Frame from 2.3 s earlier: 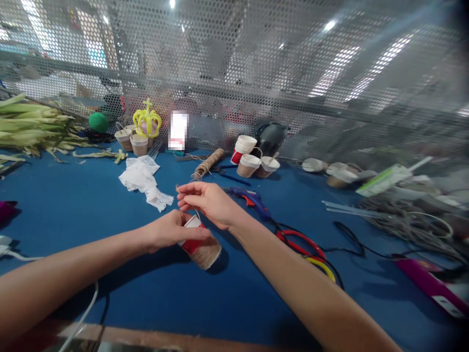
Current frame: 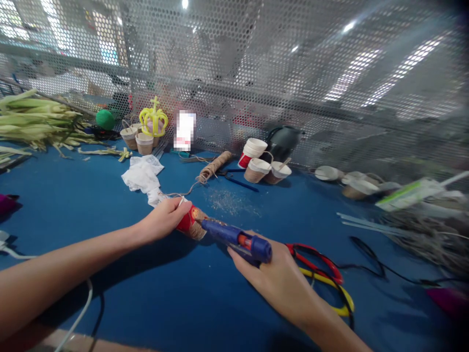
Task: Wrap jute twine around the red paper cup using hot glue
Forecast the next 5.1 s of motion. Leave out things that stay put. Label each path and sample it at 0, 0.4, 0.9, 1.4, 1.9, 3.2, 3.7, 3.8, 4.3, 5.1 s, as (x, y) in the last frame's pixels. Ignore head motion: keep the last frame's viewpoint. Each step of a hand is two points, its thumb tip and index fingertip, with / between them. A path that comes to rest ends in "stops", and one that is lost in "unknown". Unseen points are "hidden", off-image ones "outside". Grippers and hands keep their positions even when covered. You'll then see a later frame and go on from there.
right hand: (233, 246)/(237, 255) (233, 246)/(236, 254) (233, 249)/(231, 252) (234, 247)/(236, 255) (235, 248)/(238, 256) (237, 245)/(248, 257) (238, 247)/(250, 259) (238, 248)/(246, 257) (238, 246)/(241, 254) (239, 241)/(248, 255)

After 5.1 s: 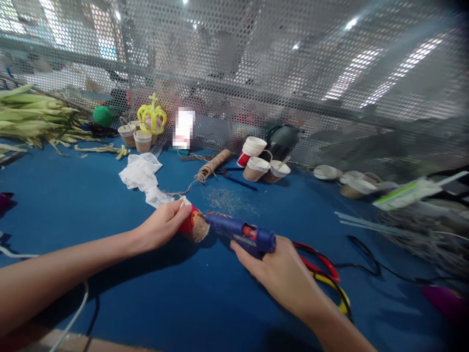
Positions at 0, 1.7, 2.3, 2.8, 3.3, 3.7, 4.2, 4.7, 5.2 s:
red paper cup wrapped in twine: (193, 223) hidden (193, 224) (191, 223) (192, 222) (192, 223) (193, 224) (192, 223) (199, 236)
blue hot glue gun: (243, 234) (241, 239) (244, 230) (242, 241) (243, 239) (244, 238) (242, 227) (255, 186) hidden
right hand: (237, 241)/(246, 254) (233, 249)/(240, 259) (234, 241)/(248, 258) (234, 251)/(241, 262) unknown

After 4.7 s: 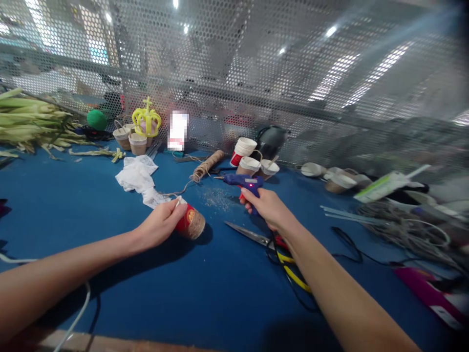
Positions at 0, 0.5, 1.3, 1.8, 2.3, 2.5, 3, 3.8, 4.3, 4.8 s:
red paper cup wrapped in twine: (189, 221) (197, 232) (200, 233) (199, 232) (202, 236) (203, 236) (204, 237) (203, 234) (193, 210) (194, 213)
blue hot glue gun: (247, 184) hidden hidden (235, 195) stops
jute twine strand: (184, 189) (184, 189) (214, 212) (214, 214) (214, 215) (213, 215) (213, 217) (210, 212) (190, 188) (190, 188)
left hand: (190, 203)/(183, 218) (196, 217)/(192, 232) (199, 210)/(198, 226) (197, 211)/(196, 228) (199, 215)/(200, 232) (199, 217)/(200, 233) (198, 221)/(199, 236) (195, 214)/(200, 228) (193, 211)/(195, 205) (196, 223)/(197, 211)
right hand: (241, 191)/(243, 200) (211, 194)/(210, 203) (212, 202)/(217, 209) (213, 203)/(219, 211) (211, 203)/(216, 213) (210, 205)/(215, 214) (210, 205)/(216, 215) (207, 205)/(211, 214) (202, 224)/(202, 199) (203, 226)/(203, 203)

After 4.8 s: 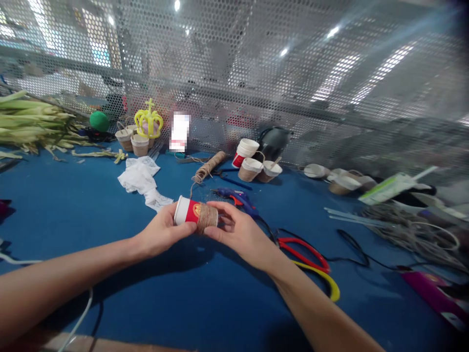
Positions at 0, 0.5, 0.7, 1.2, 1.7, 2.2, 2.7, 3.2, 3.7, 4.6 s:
red paper cup wrapped in twine: (196, 215) (198, 217) (197, 218) (199, 214) (195, 228) (194, 231) (192, 228) (190, 225) stops
blue hot glue gun: (239, 198) (239, 198) (239, 198) (239, 198) (239, 198) (239, 198) (241, 190) (246, 214) (238, 229) (235, 238)
left hand: (199, 225)/(200, 213) (200, 227)/(203, 217) (200, 226)/(203, 218) (196, 217)/(201, 211) (199, 216)/(197, 224) (197, 217)/(195, 227) (197, 213)/(196, 225) (192, 208)/(191, 222) (192, 206)/(191, 223) (192, 209)/(196, 224)
right hand: (206, 228)/(205, 205) (206, 231)/(206, 208) (206, 232)/(207, 208) (206, 232)/(209, 205) (206, 231)/(197, 213) (240, 192)/(234, 188) (242, 203)/(242, 200) (238, 230)/(237, 237) (232, 238)/(245, 251) (232, 245)/(235, 253)

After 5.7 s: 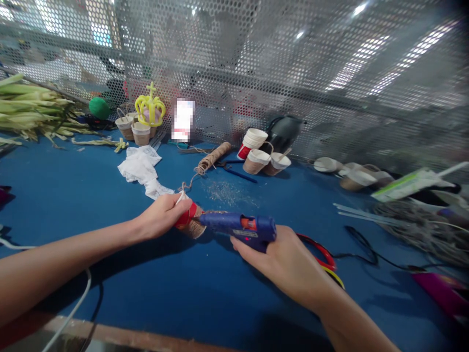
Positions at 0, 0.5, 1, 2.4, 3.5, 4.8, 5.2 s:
blue hot glue gun: (243, 227) (245, 223) (246, 224) (247, 221) (247, 218) (245, 222) (245, 216)
right hand: (238, 237)/(256, 253) (238, 232)/(252, 246) (239, 233)/(257, 248) (238, 234)/(260, 247) (238, 229)/(258, 251) (238, 231)/(253, 245) (236, 225)/(254, 241)

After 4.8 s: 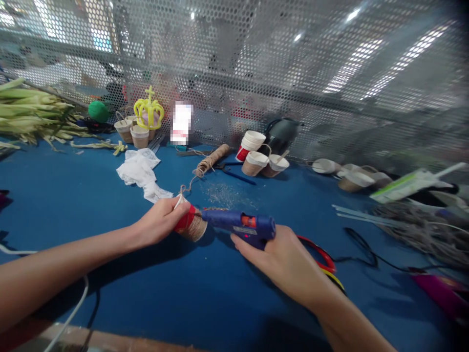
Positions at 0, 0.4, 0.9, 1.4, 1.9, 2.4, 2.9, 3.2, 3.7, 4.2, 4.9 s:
red paper cup wrapped in twine: (191, 222) (191, 222) (194, 220) (197, 225) (200, 238) stops
blue hot glue gun: (243, 225) (242, 219) (251, 190) (245, 191) (248, 194) stops
jute twine strand: (190, 186) (190, 186) (190, 186) (190, 186) (203, 208) (216, 208) (213, 212) (211, 214) (215, 212) (211, 215) (210, 207)
left hand: (190, 203)/(191, 219) (190, 204)/(187, 221) (193, 205)/(193, 218) (195, 212)/(193, 228) (202, 225)/(192, 242) (201, 207)/(200, 228) (202, 216)/(200, 236) (197, 218)/(201, 235) (198, 217)/(201, 232) (197, 220)/(200, 237) (200, 219)/(200, 236)
right hand: (236, 234)/(251, 248) (234, 229)/(252, 244) (245, 199)/(247, 205) (239, 190)/(244, 199) (201, 203)/(198, 207) (219, 194)/(215, 199) (212, 201)/(211, 206) (210, 203)/(210, 211) (216, 199)/(214, 206) (209, 205)/(213, 216) (206, 208)/(209, 220)

